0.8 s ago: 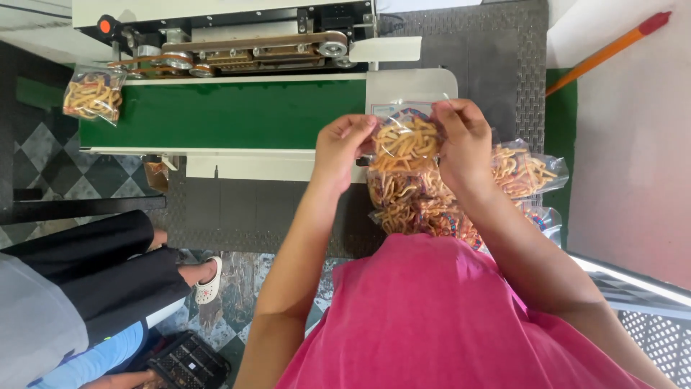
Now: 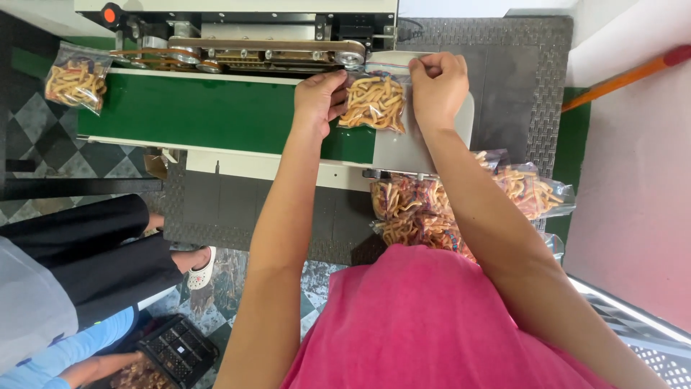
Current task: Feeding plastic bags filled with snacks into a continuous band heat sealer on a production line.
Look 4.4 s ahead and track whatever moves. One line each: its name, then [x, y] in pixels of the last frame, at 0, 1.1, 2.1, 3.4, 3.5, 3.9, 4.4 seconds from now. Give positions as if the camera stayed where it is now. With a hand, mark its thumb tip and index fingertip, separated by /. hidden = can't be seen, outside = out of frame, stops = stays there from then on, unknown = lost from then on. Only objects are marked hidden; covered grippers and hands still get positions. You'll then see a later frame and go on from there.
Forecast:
clear bag of snack sticks: [374, 102] [347, 119] [317, 195] stops
clear bag of snack sticks: [402, 198] [402, 198] [401, 216] [413, 235] [410, 233] [416, 232] [419, 232]
left hand: [347, 73]/[345, 76] [302, 97]/[300, 94] [393, 223]/[406, 198] [382, 221]/[423, 205] [382, 224]/[423, 209] [418, 237]/[420, 215] [415, 225]/[422, 207]
right hand: [416, 61]/[420, 71] [403, 131]/[412, 137] [430, 240]/[429, 220] [441, 254]/[439, 232] [446, 253]/[448, 231] [449, 260]/[445, 260] [455, 248]/[448, 235]

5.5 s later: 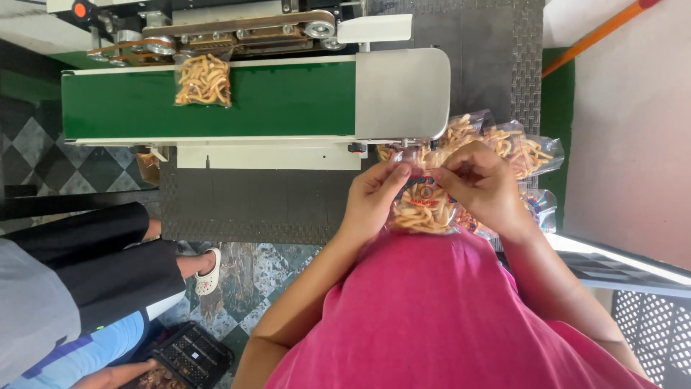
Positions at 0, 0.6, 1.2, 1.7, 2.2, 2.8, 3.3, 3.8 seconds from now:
clear bag of snack sticks: [421, 202] [408, 136] [354, 49] [334, 48] [306, 70] stops
clear bag of snack sticks: hidden [372, 208] [372, 208] [372, 208] [372, 208] [394, 180] [409, 181] [414, 215]
left hand: [407, 166]/[413, 168] [387, 117]/[381, 128] [334, 45]/[335, 49] [316, 42]/[315, 48] [373, 183]/[370, 167] [369, 153]/[374, 152] [400, 173]/[385, 147] [410, 197]/[408, 199]
right hand: [435, 175]/[449, 169] [438, 108]/[434, 127] [395, 23]/[407, 44] [383, 23]/[389, 34] [376, 25]/[394, 33] [398, 218]/[391, 182] [390, 203]/[395, 176] [406, 198]/[404, 192]

